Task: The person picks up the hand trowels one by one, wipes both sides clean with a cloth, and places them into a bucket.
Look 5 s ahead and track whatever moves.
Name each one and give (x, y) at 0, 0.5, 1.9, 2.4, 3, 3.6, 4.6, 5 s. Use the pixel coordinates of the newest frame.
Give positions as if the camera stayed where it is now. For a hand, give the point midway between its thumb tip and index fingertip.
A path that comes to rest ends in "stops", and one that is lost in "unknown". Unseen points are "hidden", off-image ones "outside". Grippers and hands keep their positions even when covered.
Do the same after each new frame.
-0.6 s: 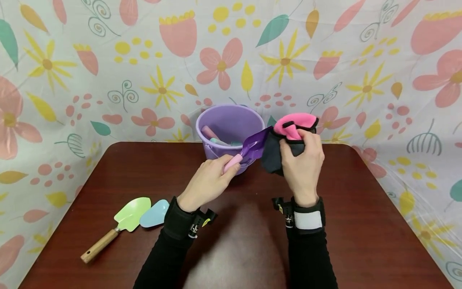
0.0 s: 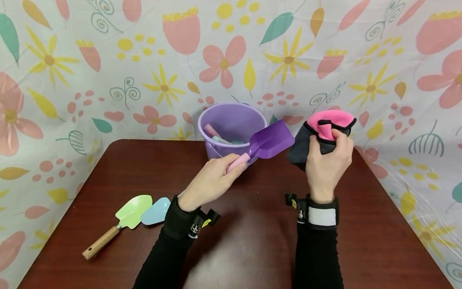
purple trowel with pink handle: (255, 151) (259, 152) (258, 154) (255, 155) (252, 158) (255, 160) stops
pink and dark gray cloth: (320, 138) (293, 143) (270, 164) (283, 160) (287, 154) (288, 152) (272, 166) (277, 168)
right hand: (326, 134) (310, 129) (294, 139) (304, 135) (309, 131) (308, 138) (296, 147) (294, 142)

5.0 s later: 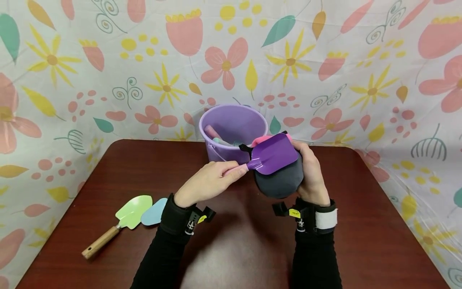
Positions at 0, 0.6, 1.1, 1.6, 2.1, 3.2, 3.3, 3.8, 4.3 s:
purple trowel with pink handle: (256, 163) (251, 160) (246, 151) (227, 133) (233, 132) (235, 142) stops
pink and dark gray cloth: (278, 169) (291, 164) (301, 162) (313, 168) (313, 183) (302, 194) stops
left hand: (246, 177) (241, 174) (239, 163) (223, 140) (231, 133) (237, 139) (237, 139) (242, 131) (234, 120)
right hand: (295, 143) (309, 143) (321, 138) (325, 146) (317, 163) (304, 176) (304, 175) (308, 172) (313, 172)

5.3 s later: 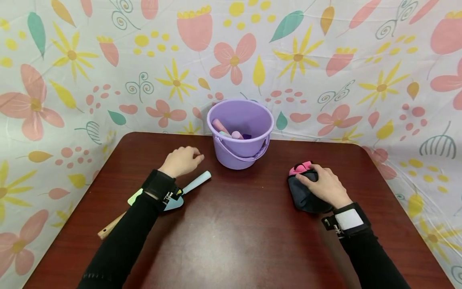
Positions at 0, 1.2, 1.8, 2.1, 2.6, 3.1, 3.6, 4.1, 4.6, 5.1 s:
light blue trowel: (183, 192) (185, 174) (185, 170) (182, 171) (178, 157) (202, 150) (228, 147) (231, 151) (229, 152) (237, 153)
pink and dark gray cloth: (309, 188) (307, 188) (304, 192) (303, 193) (301, 181) (297, 164) (281, 154) (268, 149) (258, 151) (262, 151)
left hand: (210, 156) (211, 182) (194, 175) (192, 173) (186, 161) (204, 156) (230, 156) (238, 163) (241, 163) (244, 164)
right hand: (311, 170) (307, 174) (305, 180) (306, 178) (307, 168) (303, 152) (288, 146) (273, 145) (259, 149) (265, 146)

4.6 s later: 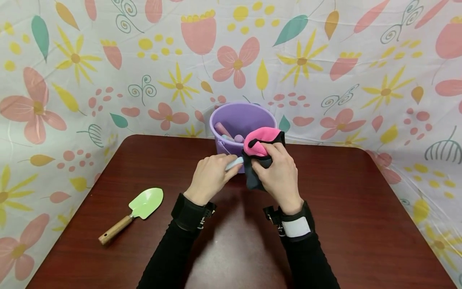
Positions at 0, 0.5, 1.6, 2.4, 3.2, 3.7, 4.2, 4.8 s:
light blue trowel: (240, 161) (244, 161) (242, 155) (245, 159) (252, 159) (249, 156) (248, 161) (250, 162)
pink and dark gray cloth: (262, 155) (265, 155) (279, 155) (267, 163) (290, 154) (285, 154) (270, 155) (270, 157)
left hand: (244, 167) (247, 168) (245, 165) (251, 162) (252, 169) (251, 166) (255, 164) (257, 166)
right hand: (262, 153) (268, 150) (283, 150) (268, 157) (296, 145) (289, 146) (270, 150) (272, 150)

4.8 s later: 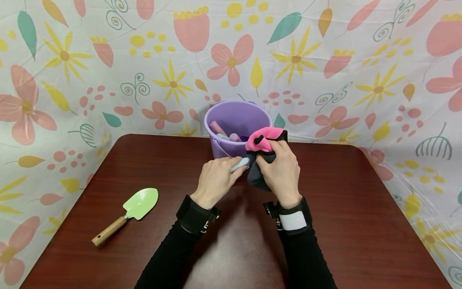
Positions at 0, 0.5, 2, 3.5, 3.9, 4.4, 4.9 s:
light blue trowel: (245, 161) (249, 157) (258, 150) (253, 156) (248, 148) (246, 144) (255, 154)
pink and dark gray cloth: (265, 155) (279, 152) (270, 158) (287, 152) (282, 153) (267, 157) (268, 159)
left hand: (252, 165) (251, 167) (258, 155) (255, 163) (250, 155) (249, 151) (257, 160)
right hand: (267, 148) (284, 143) (292, 133) (309, 129) (303, 131) (285, 132) (290, 136)

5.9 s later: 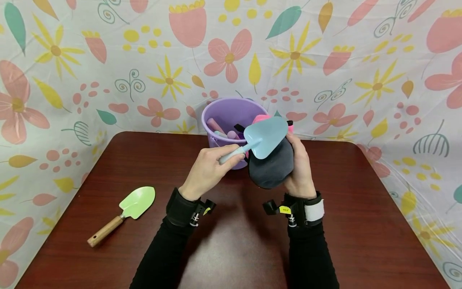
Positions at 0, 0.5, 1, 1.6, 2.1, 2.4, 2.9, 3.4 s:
light blue trowel: (249, 146) (254, 154) (252, 153) (245, 146) (241, 143) (242, 143) (237, 139) (225, 130)
pink and dark gray cloth: (271, 157) (270, 157) (284, 152) (282, 155) (270, 163) (268, 165) (281, 171) (298, 172)
left hand: (251, 156) (256, 161) (253, 160) (247, 154) (244, 151) (245, 151) (240, 147) (228, 136)
right hand: (292, 133) (293, 136) (306, 132) (303, 134) (287, 139) (283, 146) (285, 151) (298, 152)

